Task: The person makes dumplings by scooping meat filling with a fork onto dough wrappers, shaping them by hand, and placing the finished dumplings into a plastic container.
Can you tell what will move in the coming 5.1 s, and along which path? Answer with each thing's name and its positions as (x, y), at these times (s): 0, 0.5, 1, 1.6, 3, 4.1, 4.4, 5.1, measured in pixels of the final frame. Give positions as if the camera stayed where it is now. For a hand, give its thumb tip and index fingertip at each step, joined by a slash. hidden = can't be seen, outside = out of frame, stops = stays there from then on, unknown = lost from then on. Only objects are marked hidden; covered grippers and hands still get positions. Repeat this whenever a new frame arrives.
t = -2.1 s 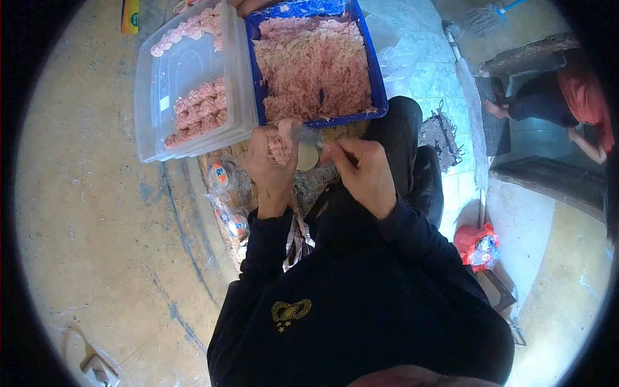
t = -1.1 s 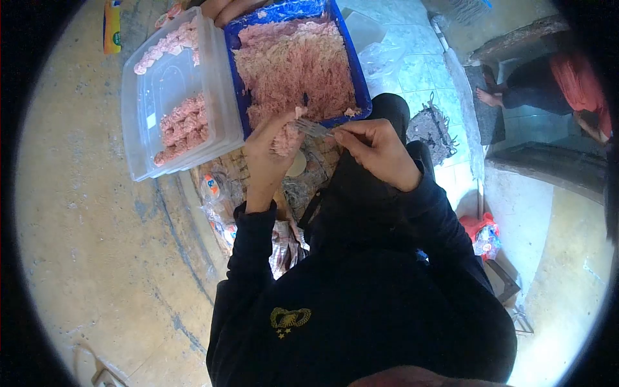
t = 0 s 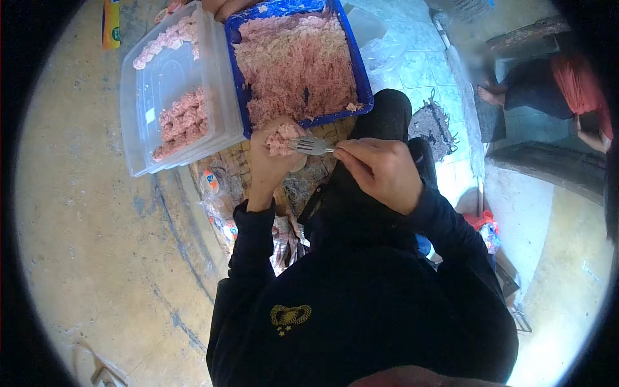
metal fork: (323, 147) (311, 146) (316, 146) (322, 157) (329, 151) (349, 135) (370, 117) (380, 158)
pink meat dumpling: (282, 139) (280, 140) (286, 145) (291, 156) (293, 152) (301, 143) (274, 133) (149, 143)
left hand: (310, 146)/(299, 135) (305, 142)/(295, 135) (311, 151)/(301, 143) (316, 161)/(304, 159) (329, 165)/(316, 150) (338, 147)/(317, 142) (310, 148)/(297, 110) (155, 155)/(162, 136)
right hand: (342, 157)/(342, 148) (324, 152)/(327, 148) (333, 154)/(346, 153) (335, 163)/(340, 161) (353, 160)/(356, 153) (376, 153)/(376, 159) (391, 138)/(387, 142) (387, 171)/(392, 171)

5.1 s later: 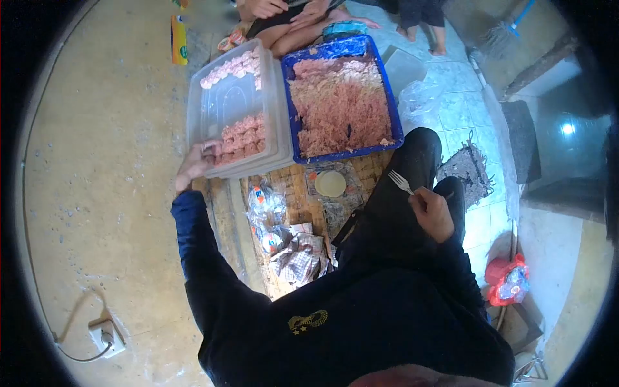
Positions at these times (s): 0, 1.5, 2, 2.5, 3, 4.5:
metal fork: (405, 187) (528, 174) (451, 189) hidden hidden hidden
pink meat dumpling: (210, 152) (212, 139) (216, 134) (216, 148) stops
left hand: (213, 163)/(222, 148) (211, 135)/(215, 129) (212, 137)/(208, 135) (201, 141)/(204, 133) (241, 170)/(240, 164) (332, 192)/(333, 185)
right hand: (411, 198)/(416, 198) (533, 187)/(518, 183) (458, 196)/(452, 203) (515, 110)/(514, 111) (520, 91)/(519, 93) (321, 104)/(327, 100)

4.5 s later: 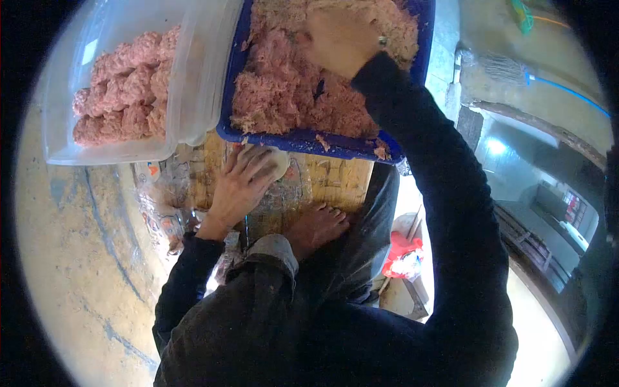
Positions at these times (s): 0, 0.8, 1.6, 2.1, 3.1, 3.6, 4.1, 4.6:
metal fork: hidden (311, 134) (287, 184) (289, 186) (294, 188) (289, 192) (290, 184) (290, 179)
round dough wrapper / meat dumpling: (270, 163) (267, 187) (262, 182) (254, 174) (265, 187) (254, 190) (258, 173) (260, 173)
left hand: (267, 181)/(271, 171) (233, 170)/(260, 159) (235, 170)/(264, 146) (237, 164)/(259, 146) (272, 192)/(279, 176) (267, 190)/(278, 178) (248, 167)/(261, 138) (236, 175)/(265, 127)
right hand: (306, 38)/(318, 34) (331, 155)/(313, 138) (304, 192)/(303, 187) (326, 50)/(338, 52) (313, 187)/(323, 179) (313, 192)/(320, 184) (307, 192)/(315, 192) (315, 191)/(317, 189)

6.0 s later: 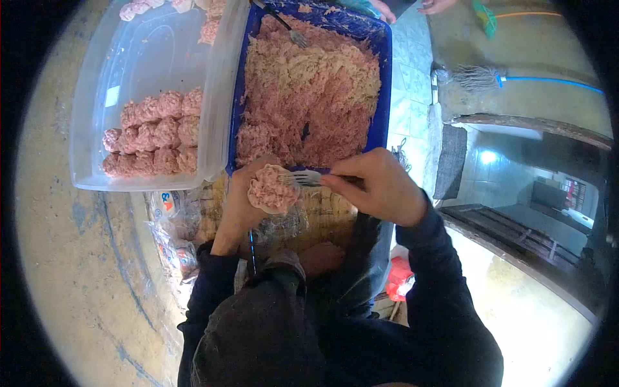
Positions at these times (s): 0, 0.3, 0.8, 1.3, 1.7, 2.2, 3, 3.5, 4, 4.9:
metal fork: (312, 178) (298, 185) (309, 186) (316, 201) (322, 190) (315, 175) (316, 197) (317, 188) (331, 190) (334, 190)
round dough wrapper / meat dumpling: (274, 189) (270, 185) (283, 198) (287, 201) (268, 184) (281, 174) (282, 189) (288, 186) (289, 173) (298, 175)
left hand: (295, 194)/(281, 175) (291, 191)/(280, 169) (318, 221)/(323, 174) (325, 224)/(314, 163) (309, 210)/(301, 163) (314, 197)/(316, 163) (309, 206)/(302, 187) (312, 200)/(303, 187) (318, 198)/(305, 178) (325, 190)/(315, 176)
right hand: (325, 180)/(335, 182) (317, 187)/(331, 190) (330, 187)/(328, 187) (333, 204)/(330, 204) (342, 204)/(340, 202) (331, 187)/(330, 187) (333, 205)/(340, 207) (333, 196)/(346, 198) (350, 194)/(353, 184) (356, 201)/(357, 190)

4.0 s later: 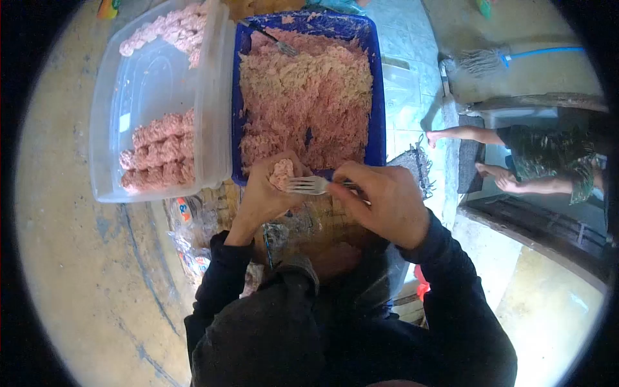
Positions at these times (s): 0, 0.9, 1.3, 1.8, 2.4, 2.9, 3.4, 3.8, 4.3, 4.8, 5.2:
metal fork: (319, 185) (314, 183) (337, 194) (343, 190) (388, 160) (337, 190) (329, 184) (321, 191) (326, 185) (341, 167) (321, 193)
round dough wrapper / meat dumpling: (282, 174) (291, 175) (288, 172) (307, 181) (297, 163) (300, 178) (289, 176) stops
left hand: (313, 196)/(298, 177) (319, 187)/(307, 174) (318, 181)/(302, 159) (316, 183)/(323, 153) (325, 176)/(321, 158) (323, 191)/(318, 177) (320, 184)/(304, 174) (322, 187)/(304, 180) (316, 186)/(305, 175) (324, 195)/(316, 166) (326, 190)/(324, 159)
right hand: (339, 187)/(341, 178) (338, 192)/(338, 181) (361, 206)/(356, 196) (359, 199)/(351, 192) (419, 187)/(402, 161) (356, 202)/(354, 191) (352, 195)/(354, 188) (338, 206)/(348, 202) (346, 197)/(359, 196) (368, 184)/(369, 182) (348, 210)/(349, 206)

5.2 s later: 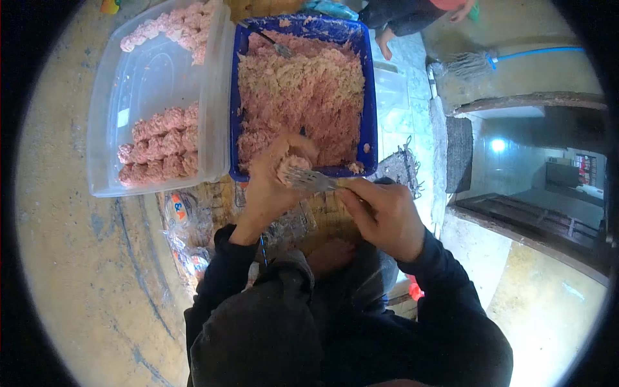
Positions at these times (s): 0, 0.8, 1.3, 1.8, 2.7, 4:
metal fork: (321, 182) (328, 165) (332, 156) (323, 176) (362, 145) (349, 223)
round dough wrapper / meat dumpling: (293, 170) (265, 178) (273, 165) (275, 173) (284, 178) (96, 178)
left hand: (324, 181)/(323, 151) (300, 184)/(293, 168) (303, 173)/(291, 159) (303, 186)/(290, 174) (326, 186)/(317, 179) (105, 194)/(103, 160)
right hand: (347, 197)/(348, 194) (321, 109)/(326, 112) (356, 162)/(359, 158) (346, 185)/(348, 177) (385, 170)/(381, 184) (368, 234)/(361, 221)

